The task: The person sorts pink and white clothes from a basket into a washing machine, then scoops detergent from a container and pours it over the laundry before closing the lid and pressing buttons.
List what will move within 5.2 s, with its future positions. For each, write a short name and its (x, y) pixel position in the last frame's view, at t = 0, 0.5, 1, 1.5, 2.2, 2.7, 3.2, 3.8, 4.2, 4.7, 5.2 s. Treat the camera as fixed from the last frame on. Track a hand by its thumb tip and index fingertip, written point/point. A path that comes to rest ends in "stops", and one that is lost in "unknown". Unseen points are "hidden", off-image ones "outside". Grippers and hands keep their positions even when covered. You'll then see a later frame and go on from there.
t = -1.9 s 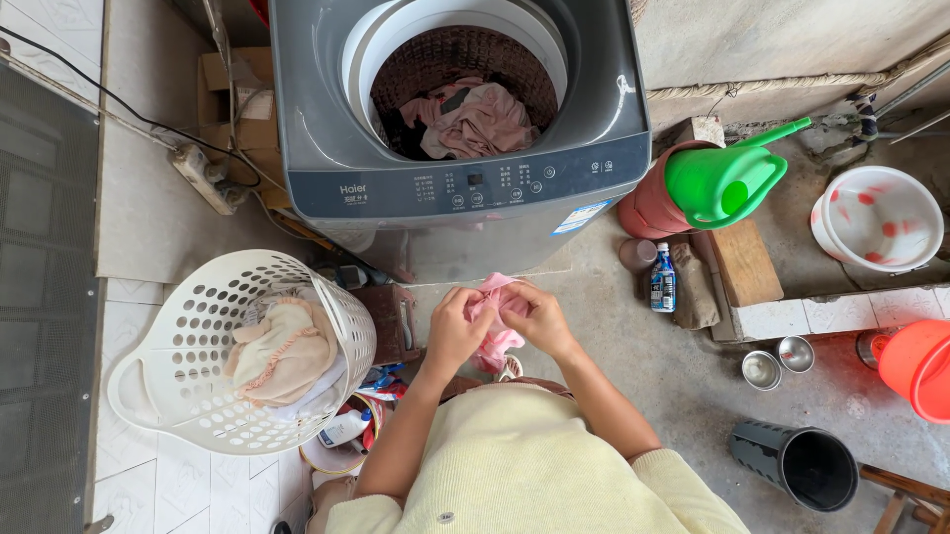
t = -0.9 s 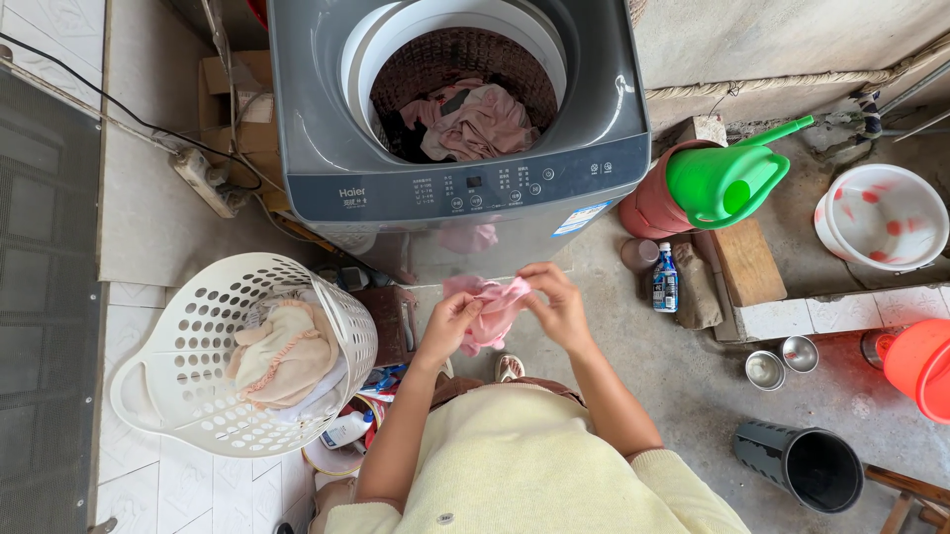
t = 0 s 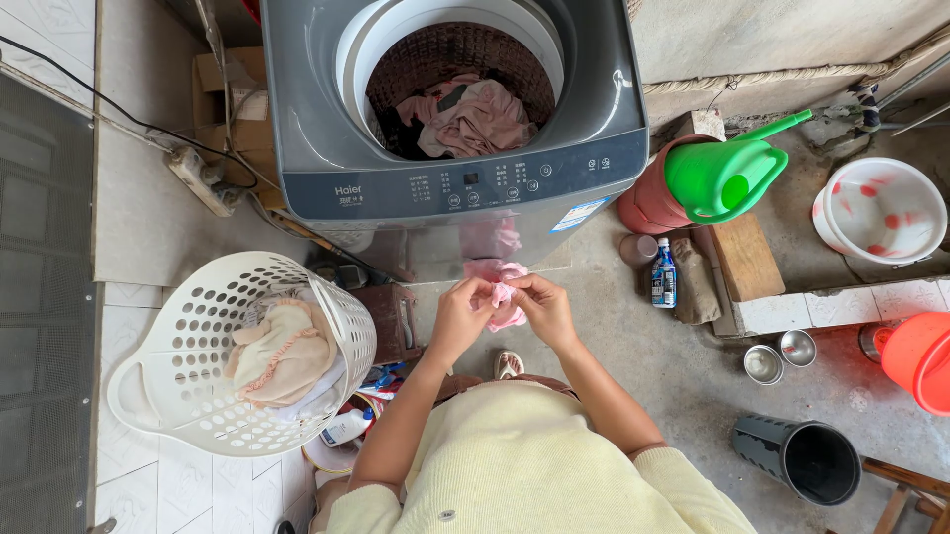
pink garment: (500, 294) (500, 300) (484, 318) (505, 272) (485, 312) (500, 307) (489, 308) (497, 291) (509, 283) (495, 287) (468, 282)
left hand: (499, 297)/(491, 290) (485, 290)/(495, 292) (475, 290)/(484, 292) (483, 287)/(490, 276) (476, 289)/(471, 282) (486, 309)/(474, 270) (468, 303)/(471, 286) (443, 317)/(441, 279) (511, 311)/(503, 279) (480, 279)/(485, 263) (395, 275)/(387, 261)
right hand: (512, 291)/(507, 285) (530, 272)/(524, 264) (517, 302)/(513, 293) (511, 286)/(506, 278) (525, 304)/(541, 291) (514, 300)/(528, 246) (537, 283)/(542, 252) (556, 262)/(554, 251) (530, 267)/(527, 260) (527, 297)/(528, 286) (551, 279)/(544, 264)

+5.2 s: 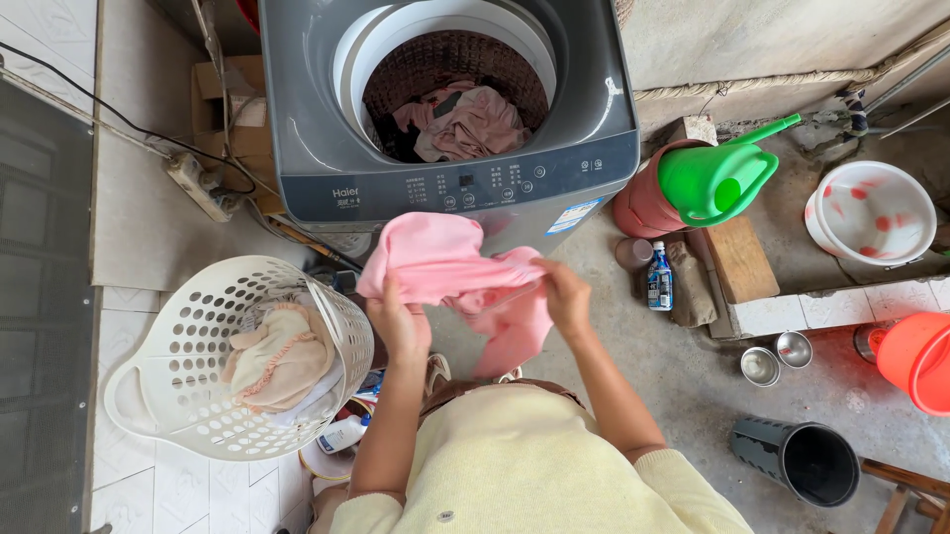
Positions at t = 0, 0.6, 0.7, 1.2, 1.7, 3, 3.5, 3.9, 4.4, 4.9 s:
pink garment: (463, 282) (529, 299) (539, 310) (460, 296) (513, 298) (462, 301) (395, 300) (363, 265) (390, 232) (465, 64)
left hand: (391, 274)/(382, 261) (518, 316)/(509, 289) (519, 316)/(517, 295) (460, 296)/(472, 270) (441, 304)/(442, 282) (421, 278)/(437, 272) (342, 268)/(346, 255) (317, 251)/(332, 252) (330, 213)/(336, 184) (343, 184)/(326, 160)
right hand: (546, 278)/(538, 263) (534, 263)/(531, 258) (531, 264)/(530, 258) (502, 312)/(501, 283) (569, 255)/(570, 254) (497, 285)/(501, 248) (451, 289)/(439, 264) (397, 308)/(409, 252) (414, 227)/(419, 211) (455, 114)/(466, 86)

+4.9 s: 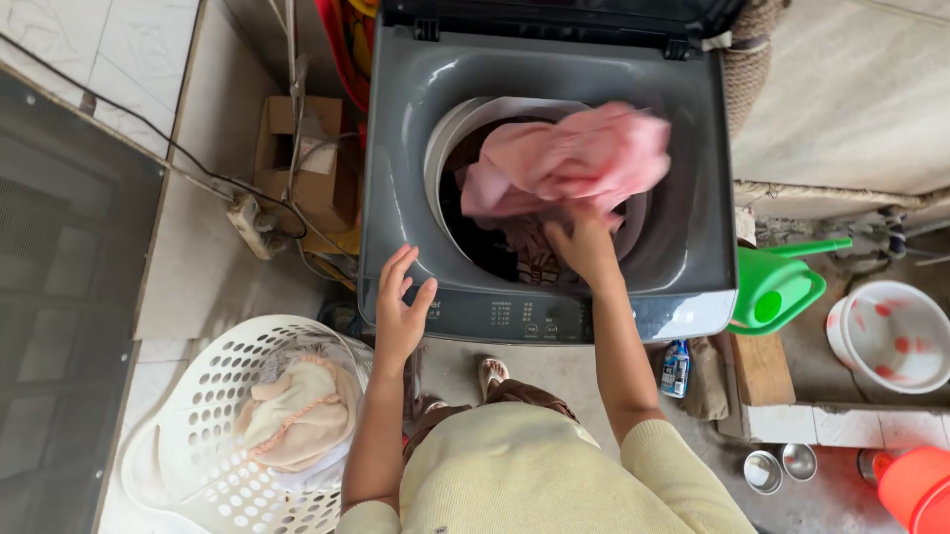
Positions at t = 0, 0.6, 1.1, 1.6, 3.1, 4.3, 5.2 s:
pink garment: (564, 166) (480, 175) stops
cream garment with peach trim: (298, 411) (298, 411) (329, 399) (339, 386) (558, 161) stops
small white cloth: (319, 469) (319, 469) (319, 469) (319, 469) (319, 469) (333, 399) (328, 437)
white socks with black marks: hidden hidden hidden hidden hidden (335, 349) (353, 383)
left hand: (433, 281)/(418, 251) (309, 386)/(289, 376) (325, 458)/(307, 455) (337, 453)/(316, 446) (430, 289)/(410, 258) (358, 426)/(306, 416) (334, 467)/(303, 457)
right hand: (550, 220)/(566, 195) (380, 351)/(371, 343) (364, 391)/(355, 386) (364, 388)/(333, 377) (514, 268)/(521, 240) (360, 394)/(341, 381) (342, 371)/(331, 375)

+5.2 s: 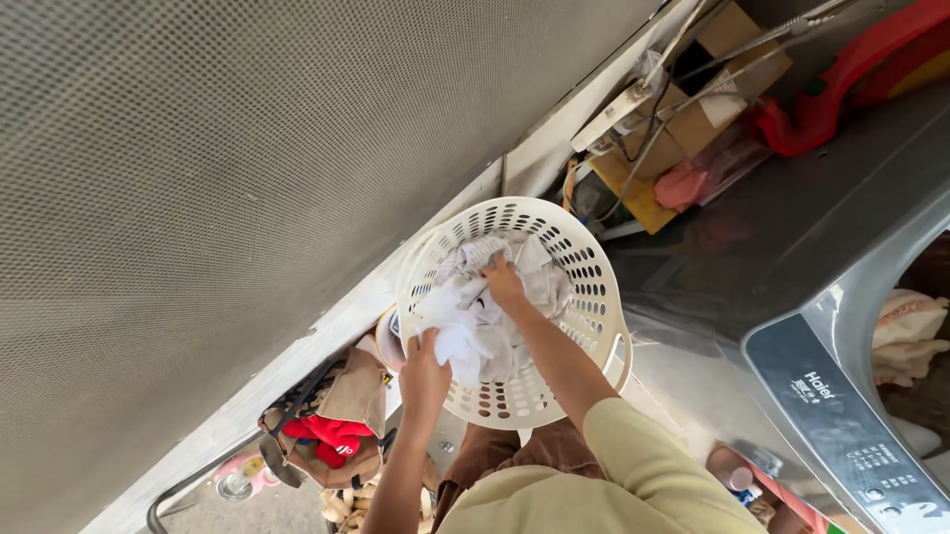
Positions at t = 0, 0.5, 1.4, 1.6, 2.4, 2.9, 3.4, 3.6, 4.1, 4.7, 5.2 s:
small white cloth: (456, 329) (453, 289) outside (920, 360) stops
white socks with black marks: (484, 289) (510, 271) outside outside hidden hidden hidden hidden hidden hidden hidden
white patterned garment: (478, 255) (478, 255) (478, 255) (478, 255) (478, 255) (481, 279) (489, 275) (471, 276) (465, 292) (590, 310) (929, 473)
left hand: (447, 362)/(434, 330) (452, 313)/(444, 277) outside (928, 407)/outside (472, 315)/(459, 282) (472, 334)/(459, 291) (485, 283)/(482, 260) (458, 283)/(452, 267) (440, 305)/(443, 274) (577, 335)/(589, 300) (880, 478)/(941, 409)
right hand: (488, 274)/(475, 265) (542, 256)/(527, 243) outside outside (519, 302)/(507, 269) (503, 289)/(501, 260) (520, 269)/(514, 247) (491, 281)/(514, 241) (474, 324)/(497, 274) (595, 329)/(601, 292) (924, 492)/outside

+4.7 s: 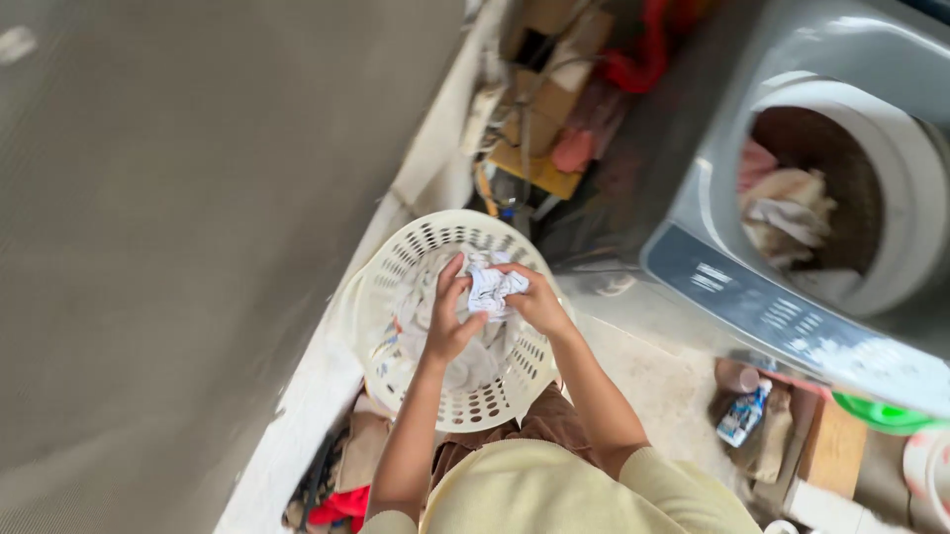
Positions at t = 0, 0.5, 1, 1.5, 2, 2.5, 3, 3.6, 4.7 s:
white patterned garment: (491, 288) (784, 282) (779, 226) stops
white towel: (457, 329) (457, 329) (457, 329) (457, 329) (472, 314) (500, 315) (510, 291) (527, 254) (562, 243)
left hand: (483, 314)/(478, 281) (722, 308)/(729, 235) (665, 263)/(656, 206) (491, 373)/(454, 323) (462, 347)/(461, 325) (503, 351)/(463, 296) (488, 305)/(465, 282) (534, 302)/(515, 279) (476, 293)/(470, 271)
right hand: (502, 301)/(491, 269) (782, 299)/(834, 280) (736, 266)/(770, 243) (512, 306)/(510, 278) (519, 337)/(512, 284) (513, 318)/(515, 271) (559, 298)/(589, 246) (510, 322)/(543, 259) (594, 279)/(638, 232)

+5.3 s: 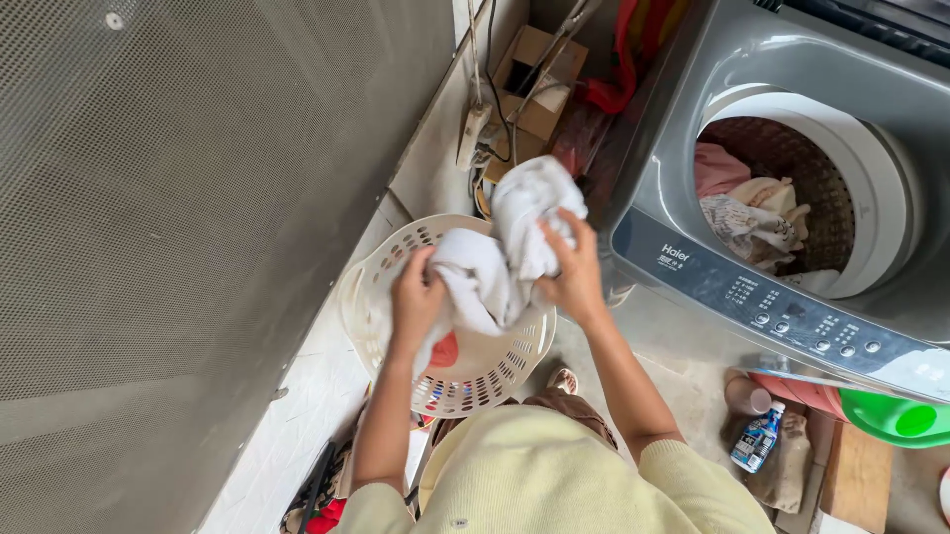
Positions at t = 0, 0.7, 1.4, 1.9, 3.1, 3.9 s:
white towel: (500, 252) (521, 254) (702, 248) (861, 214) (771, 220) (771, 220)
coral red cloth: (442, 349) (442, 349) (442, 349) (442, 349) (453, 299) (467, 291)
left hand: (439, 270)/(433, 248) (480, 317)/(456, 257) (573, 210)/(564, 175) (778, 235)/(801, 158) (463, 329)/(453, 303) (469, 302)/(472, 294)
right hand: (533, 277)/(538, 224) (524, 277)/(560, 231) (753, 311)/(813, 289) (840, 283)/outside (495, 329)/(497, 296) (482, 332)/(494, 262)

